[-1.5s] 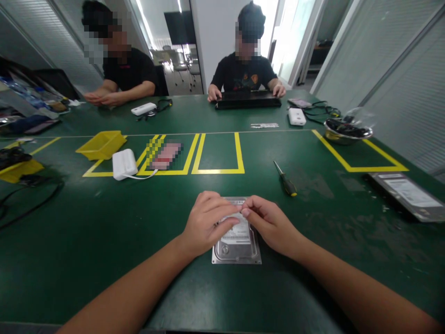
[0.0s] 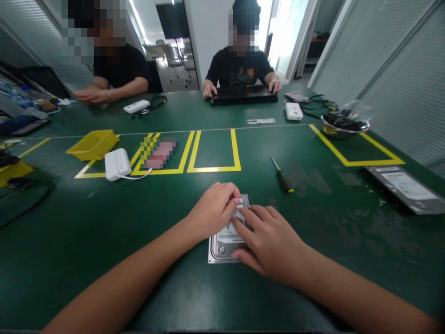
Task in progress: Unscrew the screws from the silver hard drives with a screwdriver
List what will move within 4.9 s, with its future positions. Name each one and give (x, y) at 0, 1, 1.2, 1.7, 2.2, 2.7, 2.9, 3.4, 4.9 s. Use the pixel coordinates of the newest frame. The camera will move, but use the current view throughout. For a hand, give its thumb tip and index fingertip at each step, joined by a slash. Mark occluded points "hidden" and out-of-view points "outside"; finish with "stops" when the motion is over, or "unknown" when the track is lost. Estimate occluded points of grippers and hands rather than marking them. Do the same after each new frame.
left hand: (238, 198)/(239, 201) (234, 190)/(238, 194) (234, 191)/(238, 195) (234, 191)/(238, 195) (241, 192)/(245, 196) stops
right hand: (234, 254)/(234, 221) (235, 268)/(232, 221) stops

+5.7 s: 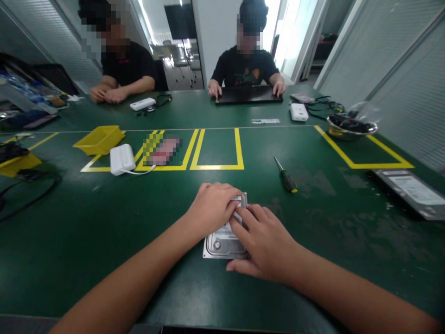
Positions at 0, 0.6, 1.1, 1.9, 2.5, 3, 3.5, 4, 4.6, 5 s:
green and yellow screwdriver: (288, 180) (285, 177) (283, 176) (283, 153) (266, 166) (264, 165) (263, 164) (258, 166) (250, 163) (251, 164)
left hand: (236, 201)/(242, 197) (243, 213)/(243, 196) (243, 216)/(242, 195) (242, 201)/(240, 199) stops
right hand: (228, 270)/(229, 220) (287, 180)/(297, 178) (285, 181)/(288, 178) (305, 131)/(299, 129) (265, 156)/(265, 151) (262, 156)/(263, 153) (260, 158)/(261, 153) (259, 154)/(252, 152) (253, 154)/(245, 153) (263, 153)/(245, 155)

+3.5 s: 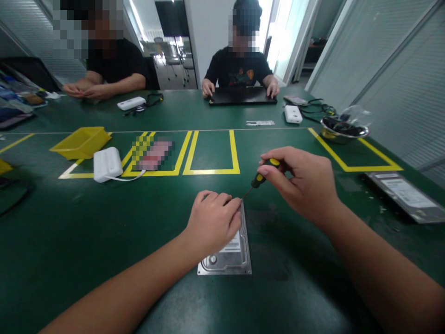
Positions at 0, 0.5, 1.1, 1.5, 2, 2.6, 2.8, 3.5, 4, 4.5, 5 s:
green and yellow screwdriver: (262, 174) (258, 177) (249, 174) (250, 176) (244, 176) stops
right hand: (260, 169)/(260, 163) (259, 166)/(251, 163) (253, 165)/(243, 163) (264, 165)/(243, 166) (251, 167)/(237, 165) (250, 167)/(238, 169) (257, 164)/(237, 166) (262, 166)/(240, 172) (244, 168)/(250, 166) (236, 158)/(256, 169) (240, 155)/(251, 158)

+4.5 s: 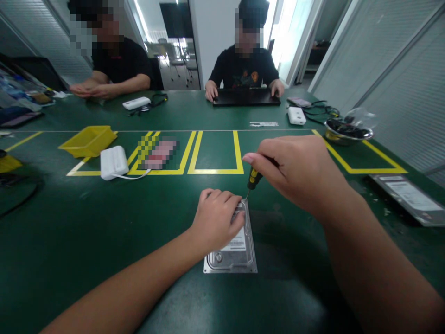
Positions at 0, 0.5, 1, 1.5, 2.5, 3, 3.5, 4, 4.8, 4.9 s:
right hand: (246, 157)/(265, 169) (250, 155)/(260, 158) (254, 150)/(267, 152) (254, 154)/(264, 156) (255, 157)/(266, 162) (258, 158)/(265, 164) (260, 160)/(265, 166) (258, 164)/(262, 169) (261, 168)/(266, 164) (261, 169)/(265, 166)

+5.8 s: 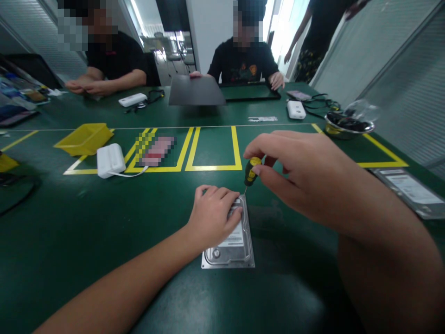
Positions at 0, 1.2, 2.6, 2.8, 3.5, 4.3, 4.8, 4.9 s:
right hand: (260, 167)/(252, 165) (258, 162)/(251, 164) (260, 165)/(246, 167) (253, 166)/(245, 168) (263, 160)/(248, 160) (268, 157)/(244, 162) (263, 159)/(249, 154) (266, 157)/(250, 154)

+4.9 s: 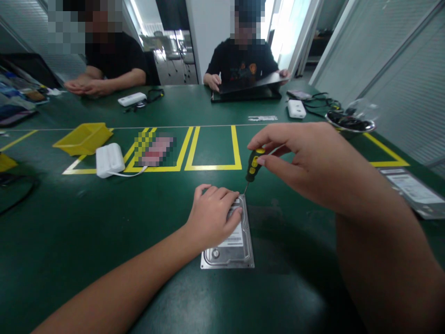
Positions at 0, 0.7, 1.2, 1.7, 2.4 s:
right hand: (266, 156)/(250, 153) (273, 157)/(250, 165) (262, 162)/(250, 167) (264, 159)/(248, 160) (264, 158)/(249, 161)

